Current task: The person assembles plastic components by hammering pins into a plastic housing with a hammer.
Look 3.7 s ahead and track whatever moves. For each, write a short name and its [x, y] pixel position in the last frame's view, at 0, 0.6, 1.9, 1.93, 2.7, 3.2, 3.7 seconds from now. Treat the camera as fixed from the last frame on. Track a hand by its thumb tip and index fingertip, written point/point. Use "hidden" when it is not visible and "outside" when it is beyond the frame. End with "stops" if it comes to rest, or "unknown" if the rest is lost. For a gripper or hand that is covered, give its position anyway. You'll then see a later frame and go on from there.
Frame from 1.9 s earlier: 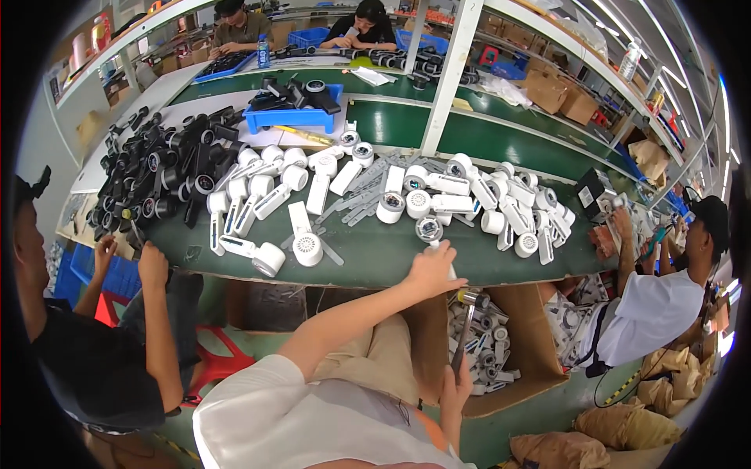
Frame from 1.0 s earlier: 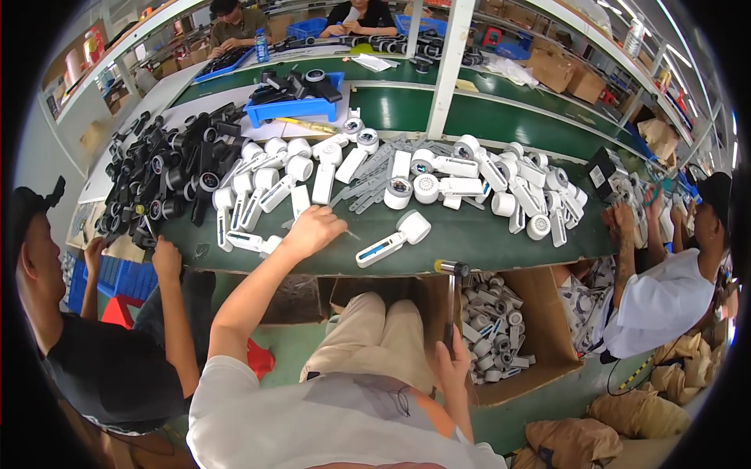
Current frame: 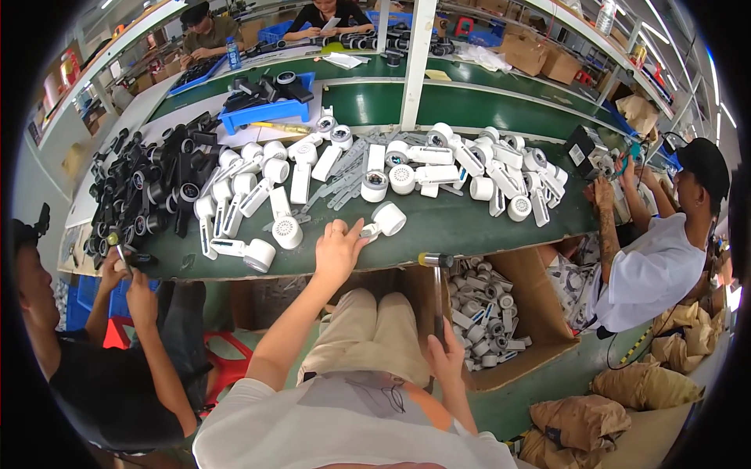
small mallet with yellow and black head: [438, 297] [415, 279] [388, 266] [387, 264] [392, 266] [422, 291] [440, 303]
white handheld fan housing: [375, 227] [379, 230] [377, 233] [377, 231] [378, 237] [429, 258] hidden
white handheld fan housing: hidden hidden hidden hidden hidden [452, 206] [435, 200]
gray plastic strip: [359, 233] hidden [358, 247] [357, 245] [358, 246] [405, 266] hidden
left hand: [365, 240]/[361, 221] [366, 238]/[365, 224] [362, 254]/[355, 240] [362, 254]/[355, 238] [358, 260]/[338, 228] [406, 277]/[401, 253] [468, 224]/[460, 196]
right hand: [430, 337]/[439, 315] [418, 319]/[426, 295] [404, 305]/[408, 278] [404, 304]/[408, 277] [406, 309]/[410, 283] [417, 333]/[426, 309] [434, 342]/[447, 321]

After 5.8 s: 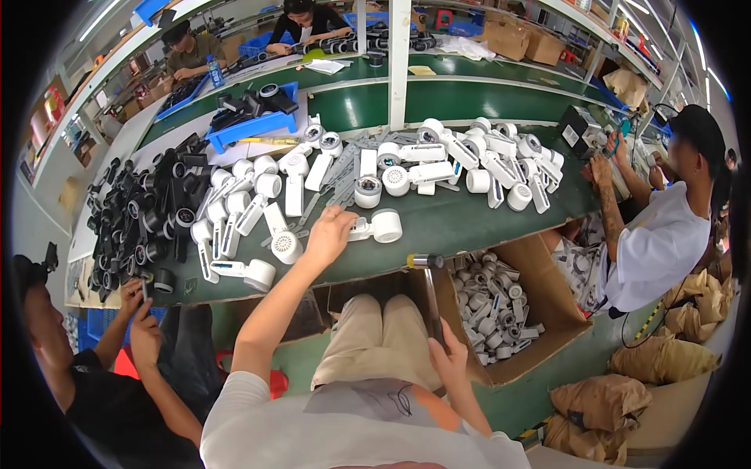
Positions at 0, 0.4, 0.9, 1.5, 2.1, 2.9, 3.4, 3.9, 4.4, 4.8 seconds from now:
small mallet with yellow and black head: [431, 299] [421, 300] [401, 257] [405, 258] [404, 258] [403, 250] [389, 258] [377, 266] [355, 278] [381, 267]
gray plastic strip: [353, 220] [354, 227] [359, 235] [365, 235] [366, 236] [366, 237] [355, 243] [351, 246] [358, 246] [352, 245]
left hand: [350, 222]/[353, 217] [352, 229]/[356, 220] [363, 237]/[363, 229] [364, 241]/[364, 233] [362, 240]/[365, 231] [363, 241]/[364, 234] [354, 253]/[350, 240] [355, 257]/[340, 226] [354, 257]/[330, 223] [354, 256]/[332, 222]
right hand: [430, 342]/[437, 318] [422, 342]/[428, 318] [413, 298]/[417, 271] [415, 297]/[421, 273] [416, 297]/[422, 273] [418, 290]/[423, 262] [407, 302]/[409, 274] [397, 307]/[398, 278] [381, 313]/[380, 285] [398, 310]/[400, 280]

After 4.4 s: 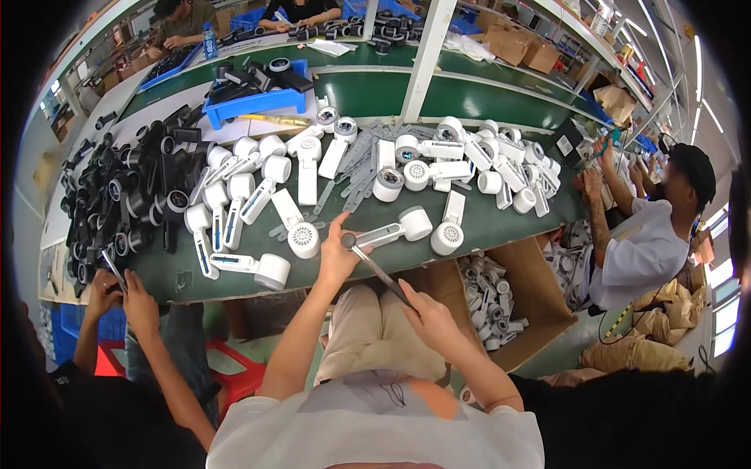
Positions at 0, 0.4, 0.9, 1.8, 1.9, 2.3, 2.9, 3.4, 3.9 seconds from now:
small mallet with yellow and black head: [378, 271] [404, 260] [417, 252] [486, 300] [489, 307] [492, 306] [459, 289] [458, 283] [456, 276]
white handheld fan housing: [394, 231] [394, 226] [395, 227] [491, 291] [517, 290] hidden hidden hidden hidden
white handheld fan housing: [451, 224] [451, 224] [451, 224] [451, 224] [451, 224] [444, 213] [417, 223] stops
left hand: [369, 247]/[346, 210] [370, 246]/[348, 209] [369, 247]/[355, 212] [465, 300]/[473, 288] [476, 266]/[484, 248] [434, 222]/[442, 204] [378, 221]/[379, 206] [395, 235]/[393, 232] [394, 229]/[398, 221]
right hand: [404, 306]/[405, 278] [419, 303]/[424, 273] [430, 295]/[436, 269] [477, 337]/[492, 316] [479, 341]/[494, 322] [481, 339]/[495, 321] [454, 329]/[462, 307] [454, 325]/[458, 304] [445, 315]/[452, 294]

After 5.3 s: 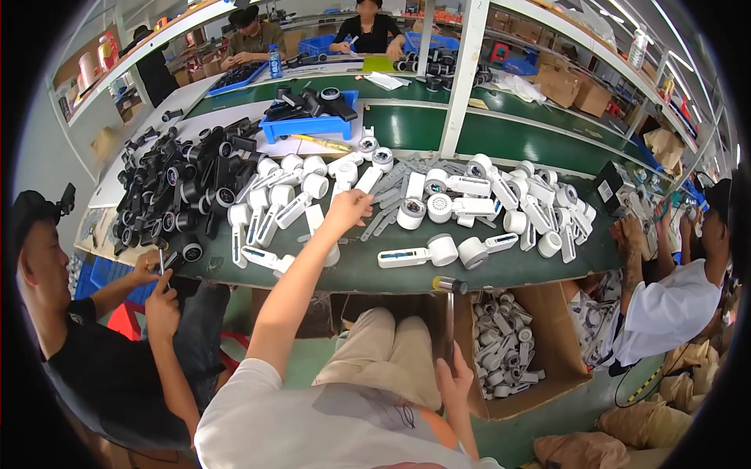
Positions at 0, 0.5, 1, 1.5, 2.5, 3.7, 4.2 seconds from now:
small mallet with yellow and black head: [449, 321] [452, 329] [452, 328] [444, 283] [444, 273] [408, 287] [403, 290]
left hand: [373, 197]/[370, 203] [410, 246]/[409, 242] [414, 251]/[417, 244] [415, 257]/[417, 249] [412, 255]/[409, 247] [398, 267]/[393, 252] [397, 267]/[394, 253]
right hand: [439, 362]/[449, 342] [440, 369]/[453, 348] [442, 367]/[454, 347] [443, 322]/[455, 298] [456, 311]/[462, 286] [417, 326]/[425, 299] [416, 327]/[421, 303]

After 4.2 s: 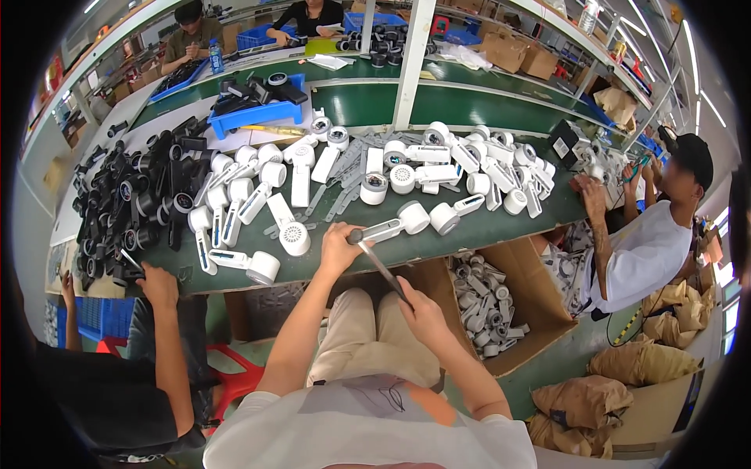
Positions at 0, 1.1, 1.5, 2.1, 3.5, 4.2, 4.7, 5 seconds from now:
small mallet with yellow and black head: [380, 266] [481, 297] [483, 308] [451, 288] [438, 296] [397, 261] [399, 257] [410, 250]
white handheld fan housing: [395, 225] [467, 290] hidden hidden hidden hidden hidden hidden
white handheld fan housing: [455, 212] [455, 212] [443, 217] [382, 238] [378, 236] [378, 239] [378, 239] [390, 237]
gray plastic strip: [378, 230] [454, 290] hidden hidden hidden hidden hidden hidden
gray plastic strip: hidden hidden hidden hidden [358, 231] [359, 234] [361, 238] [371, 242]
left hand: [369, 244]/[363, 231] [443, 298]/[443, 284] [476, 224]/[460, 205] [359, 243]/[367, 224] [358, 234]/[362, 220] [353, 239]/[360, 229] [358, 239]/[362, 229] [373, 245]/[370, 225]
right hand: [400, 302]/[400, 277] [470, 333]/[481, 315] [469, 341]/[482, 324] [444, 326]/[451, 307] [432, 336]/[439, 314] [407, 297]/[417, 270] [412, 295]/[418, 268] [420, 296]/[426, 268]

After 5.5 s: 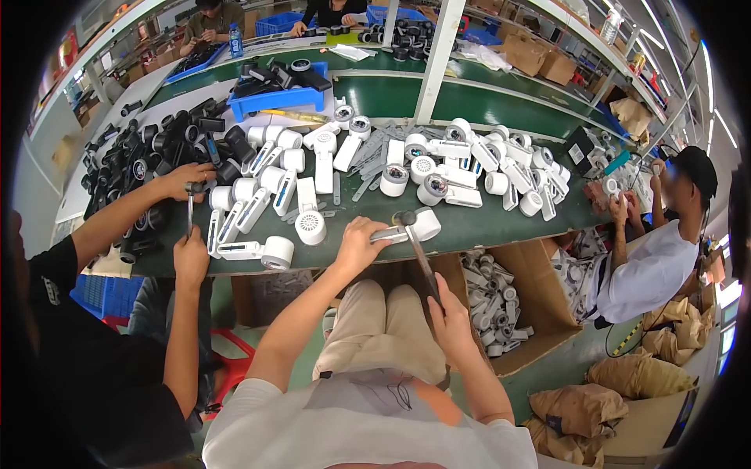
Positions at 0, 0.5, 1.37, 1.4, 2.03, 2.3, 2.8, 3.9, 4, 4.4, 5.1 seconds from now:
small mallet with yellow and black head: [419, 254] [399, 258] [388, 267] [392, 264] [433, 251] [476, 273] [451, 276] [465, 280] [465, 279] [459, 275] [455, 277]
white handheld fan housing: [408, 230] [404, 230] [404, 228] [405, 228] [405, 227] [461, 246] hidden hidden hidden hidden hidden
white handheld fan housing: [261, 251] [261, 251] [261, 251] [261, 251] [261, 251] [261, 251] [259, 253] [394, 229] stops
gray plastic strip: [386, 234] [380, 235] [389, 232] [390, 230] [386, 231] [446, 250] hidden hidden hidden hidden hidden
gray plastic strip: hidden hidden hidden hidden [338, 186] [338, 186] [338, 186] [338, 186] [338, 186] [336, 179] [381, 215]
left hand: [386, 241]/[384, 228] [383, 245]/[358, 201] [385, 241]/[358, 198] [384, 240]/[358, 197] [386, 243]/[377, 215] [442, 259]/[448, 241] [254, 255]/[251, 237] [383, 234]/[373, 224] [360, 203]/[342, 200] [329, 192]/[323, 184] [373, 224]/[376, 213]
right hand: [432, 302]/[438, 276] [414, 302]/[420, 274] [410, 303]/[414, 275] [409, 303]/[412, 275] [440, 293]/[448, 269] [469, 310]/[479, 291] [445, 317]/[451, 297] [455, 320]/[461, 300] [456, 318]/[462, 298] [452, 317]/[458, 296] [450, 317]/[454, 298]

